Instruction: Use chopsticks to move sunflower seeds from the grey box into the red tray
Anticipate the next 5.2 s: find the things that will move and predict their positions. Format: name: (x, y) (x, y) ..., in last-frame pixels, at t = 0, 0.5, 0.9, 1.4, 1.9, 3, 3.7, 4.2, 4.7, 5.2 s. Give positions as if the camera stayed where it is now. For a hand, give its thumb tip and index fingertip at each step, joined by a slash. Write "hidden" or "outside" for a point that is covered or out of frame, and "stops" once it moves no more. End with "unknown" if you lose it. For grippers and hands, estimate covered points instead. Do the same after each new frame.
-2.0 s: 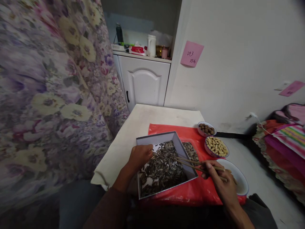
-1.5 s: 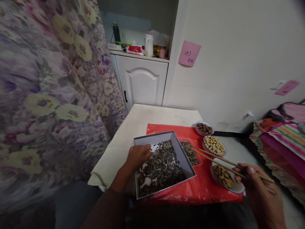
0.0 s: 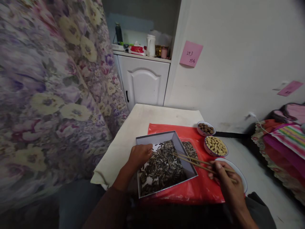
wooden chopsticks: (202, 164) (227, 166) (191, 162) (185, 161) hidden (180, 161) (218, 164) (190, 165) (184, 163) (218, 164)
left hand: (150, 151)/(148, 155) (150, 151)/(148, 155) (150, 151)/(148, 155) (150, 153)/(149, 156) (151, 150)/(145, 155) (150, 151)/(142, 158) stops
right hand: (215, 163)/(211, 164) (247, 168)/(241, 167) (198, 161)/(194, 161) (193, 160)/(190, 161) unknown

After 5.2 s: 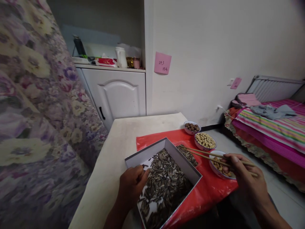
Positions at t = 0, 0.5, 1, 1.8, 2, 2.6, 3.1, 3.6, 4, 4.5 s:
wooden chopsticks: (218, 158) (193, 169) (184, 171) (213, 162) (196, 169) (195, 173) (196, 172) (217, 160) (191, 171) (191, 171)
right hand: (231, 158)/(225, 157) (202, 164)/(198, 167) (189, 170)/(187, 172) (225, 161)/(220, 161) (203, 170)/(198, 170) (200, 169)/(196, 172) (204, 167)/(200, 170) (229, 159)/(223, 158) (196, 167)/(193, 171) (197, 166)/(193, 169)

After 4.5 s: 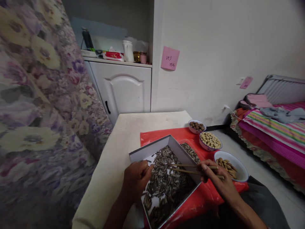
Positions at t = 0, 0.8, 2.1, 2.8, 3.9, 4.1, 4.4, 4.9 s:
wooden chopsticks: (195, 169) (196, 170) (215, 161) (204, 178) (226, 163) (233, 160) (202, 163) (198, 174)
right hand: (202, 165)/(197, 167) (203, 166)/(200, 170) (230, 160)/(225, 160) (210, 169)/(209, 178) (245, 160)/(238, 161) (252, 161)/(245, 159) (213, 165)/(207, 162) (206, 168)/(200, 170)

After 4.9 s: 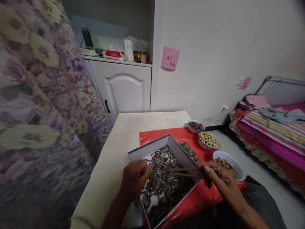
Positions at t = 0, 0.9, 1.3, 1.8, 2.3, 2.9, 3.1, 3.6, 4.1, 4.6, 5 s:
wooden chopsticks: (196, 172) (192, 173) (193, 174) (210, 165) (210, 161) (185, 173) (186, 172) (209, 161) (225, 155) (232, 153) (241, 157)
grey box of sunflower seeds: (165, 178) (166, 178) (166, 178) (166, 178) (166, 178) (165, 178) (166, 178) (165, 178) (165, 175) (165, 168) (162, 171)
left hand: (149, 164)/(141, 176) (150, 165)/(142, 176) (149, 165)/(142, 176) (149, 165)/(142, 176) (150, 164)/(142, 176) (149, 165)/(142, 176) (149, 165)/(141, 176) (149, 164)/(142, 176) (148, 163)/(140, 173) (169, 207)/(170, 202) (162, 210)/(165, 210)
right hand: (205, 167)/(198, 169) (199, 169)/(197, 174) (199, 170)/(198, 177) (225, 162)/(220, 165) (226, 161)/(220, 160) (190, 170)/(185, 172) (192, 169)/(188, 172) (226, 160)/(220, 159) (242, 157)/(235, 156) (249, 153)/(241, 152) (260, 156)/(248, 156)

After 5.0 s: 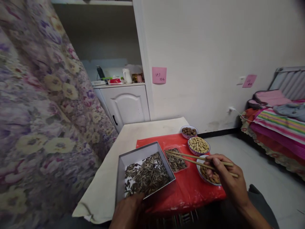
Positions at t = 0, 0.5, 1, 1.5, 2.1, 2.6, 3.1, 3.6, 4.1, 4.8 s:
wooden chopsticks: (200, 161) (189, 159) (171, 166) (164, 172) (165, 172) (189, 152) (185, 154) (161, 178) (163, 178) (186, 153)
left hand: (139, 206)/(143, 207) (140, 212)/(145, 213) (142, 215)/(147, 213) (143, 211)/(147, 213) stops
right hand: (214, 160)/(208, 160) (199, 156)/(193, 156) (173, 162)/(172, 168) (167, 166)/(166, 173) (166, 167)/(166, 173) (195, 147)/(192, 148) (190, 149)/(187, 152) (165, 172)/(164, 179) (165, 172)/(164, 179) (190, 149)/(187, 150)

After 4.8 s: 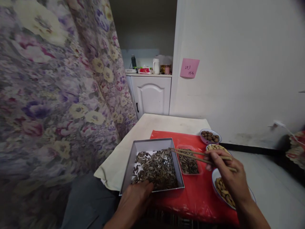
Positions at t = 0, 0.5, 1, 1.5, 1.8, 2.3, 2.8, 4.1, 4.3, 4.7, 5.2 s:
wooden chopsticks: (204, 157) (198, 158) (169, 172) (179, 166) (208, 155) (191, 160) (171, 168) (188, 161) (176, 166) (176, 167) (209, 155)
right hand: (211, 154)/(206, 154) (204, 156)/(199, 157) (173, 169)/(170, 175) (184, 163)/(180, 168) (217, 152)/(213, 152) (197, 157)/(193, 158) (175, 167)/(171, 169) (194, 160)/(190, 160) (180, 163)/(177, 167) (179, 163)/(177, 168) (218, 154)/(214, 153)

